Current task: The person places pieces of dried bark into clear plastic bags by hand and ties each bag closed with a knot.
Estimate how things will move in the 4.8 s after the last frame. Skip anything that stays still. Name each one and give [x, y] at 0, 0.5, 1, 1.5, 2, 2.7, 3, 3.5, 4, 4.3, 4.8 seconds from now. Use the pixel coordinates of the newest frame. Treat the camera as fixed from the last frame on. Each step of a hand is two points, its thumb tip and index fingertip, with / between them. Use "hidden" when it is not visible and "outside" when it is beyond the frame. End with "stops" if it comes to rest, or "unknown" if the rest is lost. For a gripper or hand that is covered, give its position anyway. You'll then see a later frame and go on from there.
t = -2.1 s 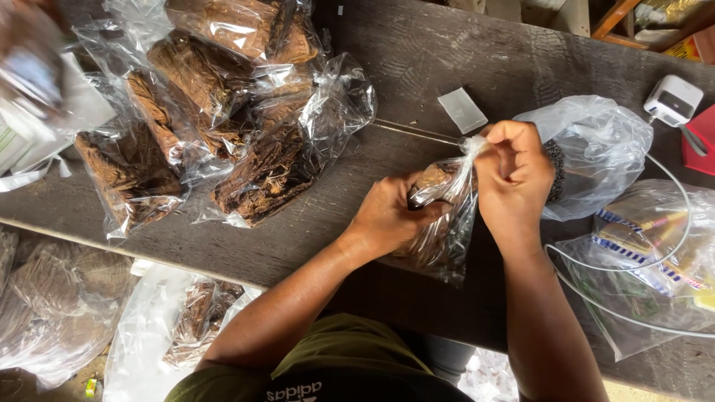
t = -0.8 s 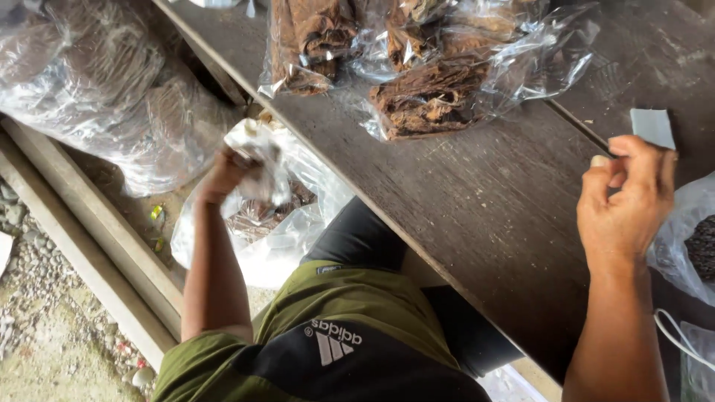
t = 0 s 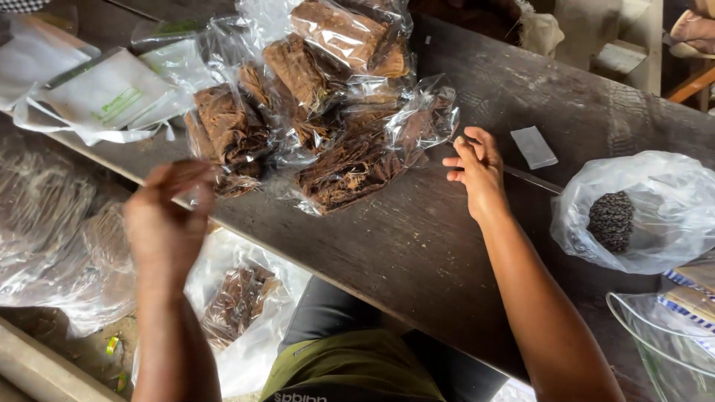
clear bag of dried bark: [349, 173] [379, 195] [381, 214] [431, 255] [442, 245] [450, 223] [447, 222] [446, 228] [444, 238] [439, 280] [438, 306]
left hand: [220, 183]/[208, 177] [396, 257]/[391, 218] [356, 220]/[359, 216] [452, 188]/[450, 183] [474, 192]/[461, 183] [462, 163]/[459, 177] [460, 163]/[464, 180] [467, 174]/[448, 170] [479, 181]/[468, 183] [496, 226]/[486, 219] [487, 248]/[454, 260]
right hand: [461, 138]/[467, 130] [441, 173]/[431, 161] [370, 228]/[362, 206] [485, 202]/[505, 188] [469, 148]/[465, 137] [418, 241]/[408, 209] [417, 238]/[404, 208] [417, 237]/[405, 209] [480, 188]/[498, 156] [478, 150]/[457, 162] [520, 138]/[504, 147]

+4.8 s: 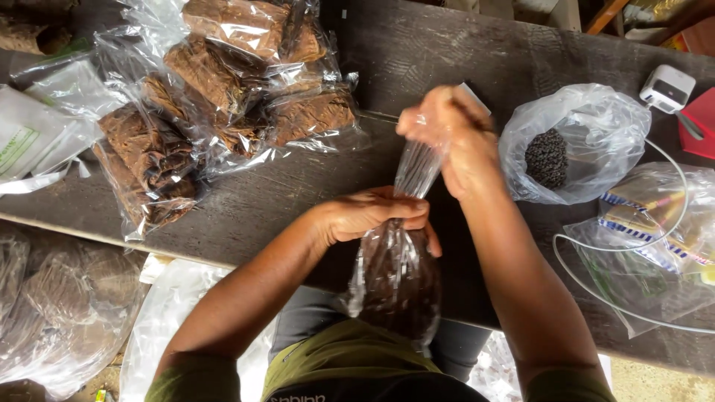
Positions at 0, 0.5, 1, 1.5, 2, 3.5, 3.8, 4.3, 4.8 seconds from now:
clear bag of dried bark: [397, 277] [333, 282] [439, 76] [432, 247] [385, 188] [399, 166] [416, 200] [212, 283] [194, 336]
left hand: [431, 210]/[404, 229] [395, 257]/[367, 266] [428, 138]/[433, 120] [385, 191]/[388, 176] [380, 145]/[378, 134] [413, 184]/[410, 118] [425, 211]/[415, 201] [248, 299]/[263, 248] [210, 324]/[196, 302]
right hand: [440, 95]/[428, 106] [412, 236]/[375, 204] [460, 203]/[457, 204] [395, 183]/[393, 188] [386, 161]/[395, 136] [439, 151]/[430, 144] [459, 135]/[460, 132] [439, 135]/[439, 122] [421, 139]/[419, 140]

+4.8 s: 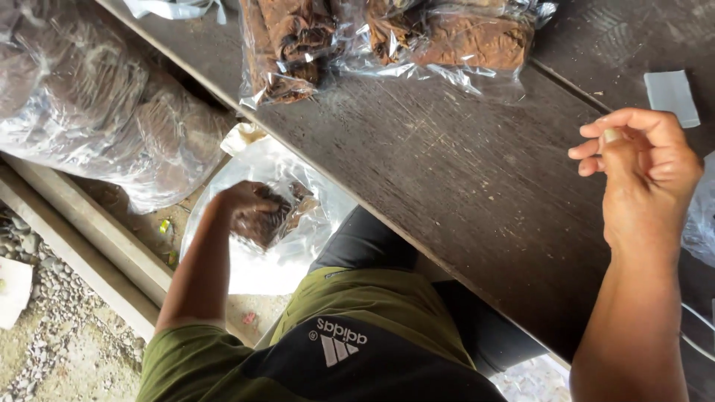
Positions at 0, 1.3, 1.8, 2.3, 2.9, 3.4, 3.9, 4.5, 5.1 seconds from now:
clear bag of dried bark: [260, 221] [327, 241] stops
clear bag of dried bark: [471, 42] [504, 143] [522, 211] [516, 208] [514, 207] [514, 200] [518, 204] [555, 186] [541, 184]
left hand: [272, 215]/[265, 190] [385, 230]/[380, 235] [444, 102]/[425, 82] [515, 55]/[508, 55] [490, 79]/[480, 84] [506, 113]/[444, 103] [543, 69]/[525, 66] [604, 149]/[602, 37] [629, 124]/[591, 135]
right hand: [611, 126]/[608, 125] [541, 163]/[573, 159] [479, 207]/[481, 156] [478, 198]/[499, 154] [502, 194]/[532, 142] [488, 202]/[516, 157] [513, 188]/[551, 144] [608, 86]/[603, 88] [646, 79]/[668, 47]

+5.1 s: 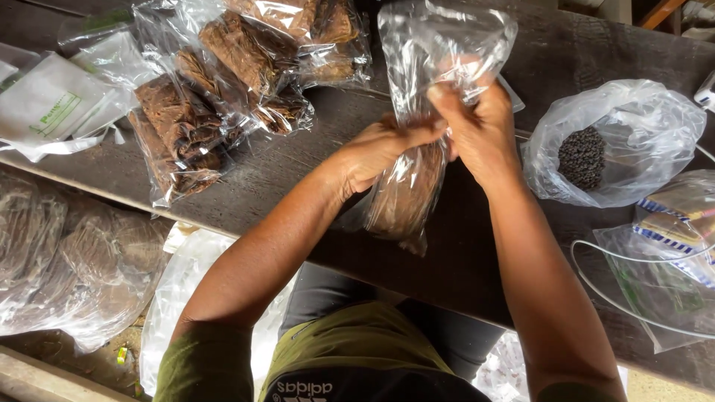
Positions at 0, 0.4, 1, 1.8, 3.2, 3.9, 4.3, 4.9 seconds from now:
clear bag of dried bark: [407, 188] [394, 119] [397, 131] [381, 156] [397, 190] [361, 209] [352, 188] [456, 279]
left hand: [441, 126]/[437, 138] [347, 40]/[359, 50] [347, 60]/[356, 83] [370, 72]/[384, 77] [404, 114]/[406, 121] [425, 156]/[403, 168] [421, 151]/[412, 169] [413, 202]/[424, 195]
right hand: [440, 93]/[452, 67] [453, 154]/[449, 157] [461, 148]/[460, 150] [475, 154]/[473, 155] [419, 128]/[436, 95] [451, 155]/[426, 101] [445, 169]/[439, 174] [412, 214]/[410, 228]

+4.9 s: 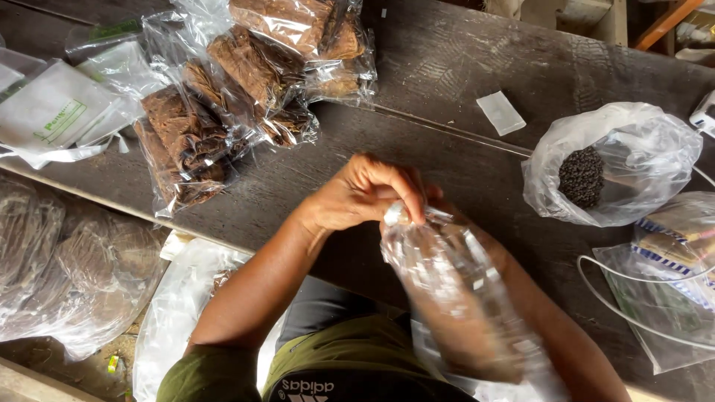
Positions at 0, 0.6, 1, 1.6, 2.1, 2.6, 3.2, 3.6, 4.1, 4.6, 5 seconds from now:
clear bag of dried bark: [458, 301] [419, 229] [440, 211] [429, 198] [425, 185] [429, 186] [433, 212] [434, 209] [448, 212] [427, 231] [234, 284]
left hand: [417, 224]/[427, 218] [418, 217]/[430, 207] [425, 199]/[434, 179] [428, 180]/[428, 161] [425, 163]/[428, 152] [430, 174]/[395, 129] [436, 186]/[437, 129] [442, 178]/[427, 117] [451, 183]/[429, 116] [444, 223]/[442, 218] [235, 299]/[248, 251]
right hand: [415, 235]/[412, 247] [437, 190]/[438, 186] [449, 180]/[459, 171] [451, 167]/[440, 159] [434, 176]/[435, 168] [440, 178]/[439, 175] [445, 184]/[442, 179] [455, 174]/[451, 167] [463, 171]/[461, 170] [481, 160]/[482, 154] [468, 153]/[465, 148]

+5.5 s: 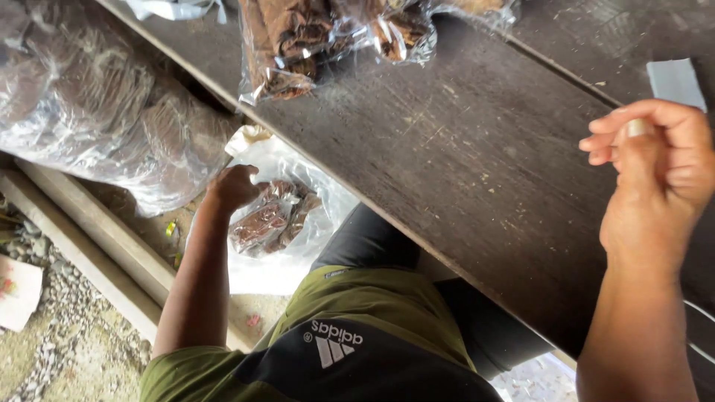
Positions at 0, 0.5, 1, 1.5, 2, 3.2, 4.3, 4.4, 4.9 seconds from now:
clear bag of dried bark: [290, 28] [290, 28] [296, 18] [286, 14] [336, 39] [476, 156] [474, 161] [484, 159] [519, 196]
left hand: [268, 183]/[256, 173] outside outside outside outside [483, 34]/[460, 42] [540, 48]/[544, 57] [544, 35]/[549, 48] [695, 93]/[679, 101]
right hand: [638, 126]/[623, 123] [602, 131]/[596, 129] [582, 137]/[577, 130] [567, 142]/[559, 134] [578, 137]/[569, 131] [455, 174]/[475, 127] [452, 173]/[474, 125] [472, 165]/[497, 117] [538, 158]/[539, 92]

